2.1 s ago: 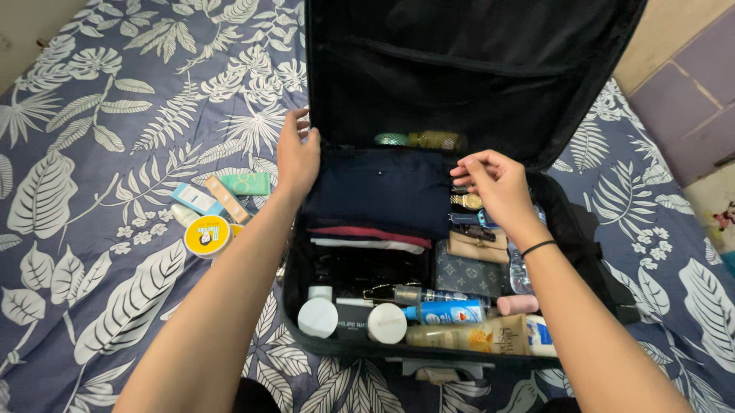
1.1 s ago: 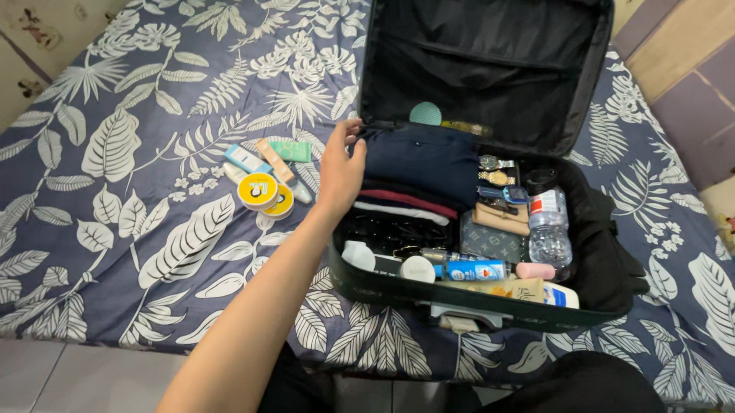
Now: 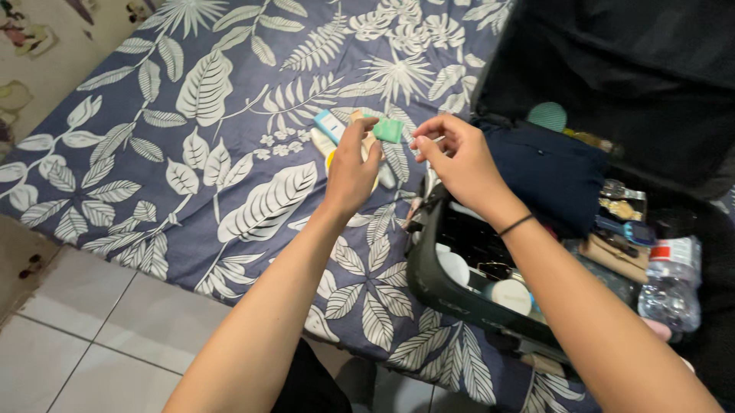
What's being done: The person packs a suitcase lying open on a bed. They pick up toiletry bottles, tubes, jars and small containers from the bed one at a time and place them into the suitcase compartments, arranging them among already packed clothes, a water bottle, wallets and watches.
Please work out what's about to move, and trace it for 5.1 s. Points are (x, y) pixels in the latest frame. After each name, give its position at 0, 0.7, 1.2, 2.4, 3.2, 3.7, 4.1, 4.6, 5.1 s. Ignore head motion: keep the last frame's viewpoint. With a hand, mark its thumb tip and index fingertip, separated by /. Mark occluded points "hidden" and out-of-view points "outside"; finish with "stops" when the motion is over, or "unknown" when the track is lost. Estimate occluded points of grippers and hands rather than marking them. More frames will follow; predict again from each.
light blue and peach carton: (363, 128) (363, 128) (370, 137) (442, 131) (577, 171) (584, 171) (584, 181) (599, 174) (608, 172)
left hand: (379, 145)/(374, 121) (338, 149)/(334, 131) (340, 152)/(336, 135) (430, 139)/(404, 107) (577, 179)/(580, 161) (595, 180)/(599, 122) (601, 178)/(602, 139) (610, 185)/(593, 149) (603, 185)/(595, 163)
right hand: (418, 141)/(415, 136) (377, 150)/(380, 144) (372, 174)/(374, 158) (484, 157)/(469, 157) (593, 207)/(590, 207) (584, 212)/(596, 203) (587, 213)/(601, 202) (592, 212)/(618, 180) (606, 207)/(611, 175)

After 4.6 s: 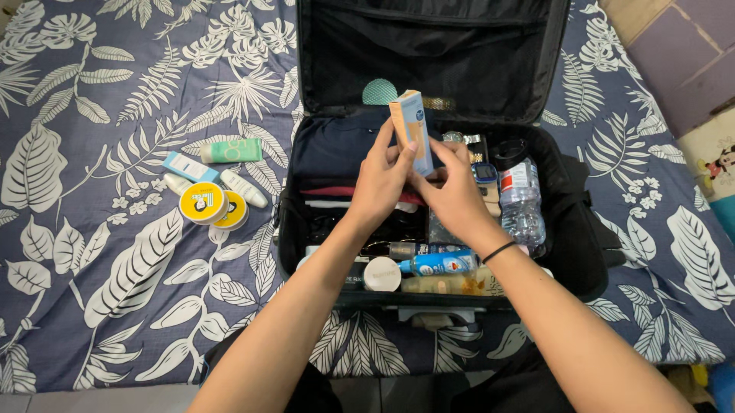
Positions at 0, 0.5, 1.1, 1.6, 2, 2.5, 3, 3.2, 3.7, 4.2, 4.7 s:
light blue and peach carton: (412, 134) (418, 131) (418, 135) (430, 132) (445, 130) (469, 118) (487, 77) (487, 56) (466, 15) (454, 12) (450, 23)
left hand: (413, 144)/(397, 114) (411, 145)/(406, 125) (412, 152)/(411, 136) (410, 149)/(417, 128) (413, 148)/(417, 128) (423, 136)/(425, 115) (434, 96)/(437, 76) (431, 82)/(433, 59) (424, 91)/(425, 64) (425, 98)/(423, 71) (425, 98)/(422, 70)
right hand: (410, 172)/(423, 135) (412, 166)/(413, 134) (415, 168)/(423, 132) (423, 162)/(426, 147) (437, 159)/(440, 145) (457, 144)/(460, 132) (471, 103)/(476, 87) (469, 81)/(480, 60) (458, 42)/(473, 16) (455, 35)/(467, 14) (459, 46)/(467, 31)

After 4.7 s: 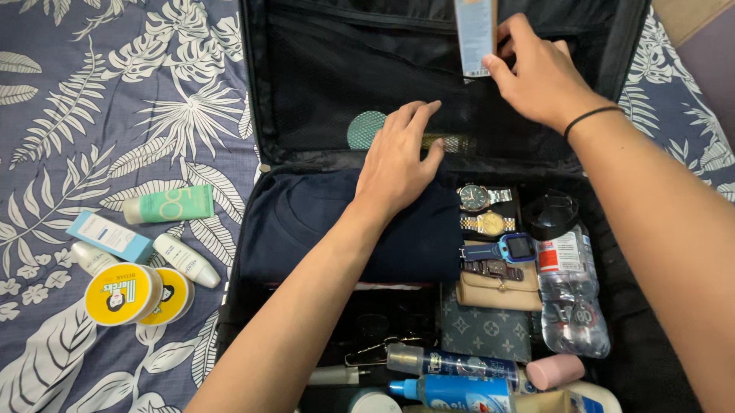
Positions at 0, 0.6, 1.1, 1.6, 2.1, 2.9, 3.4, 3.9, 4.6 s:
light blue and peach carton: (477, 29) (455, 73) (452, 82) (454, 108) hidden hidden hidden (474, 122) (518, 168)
left hand: (440, 143)/(436, 102) (433, 142)/(427, 100) (426, 138)/(412, 90) (428, 142)/(412, 94) (421, 135)/(410, 93) (423, 136)/(412, 97) (424, 138)/(416, 99) (430, 135)/(432, 103) (429, 192)/(440, 140)
right hand: (488, 63)/(499, 40) (481, 81)/(481, 67) (479, 83)/(476, 74) (474, 76)/(476, 65) (438, 136)/(421, 108) (422, 126)/(423, 109) (441, 134)/(446, 122) (467, 140)/(470, 128) (542, 183)/(539, 164)

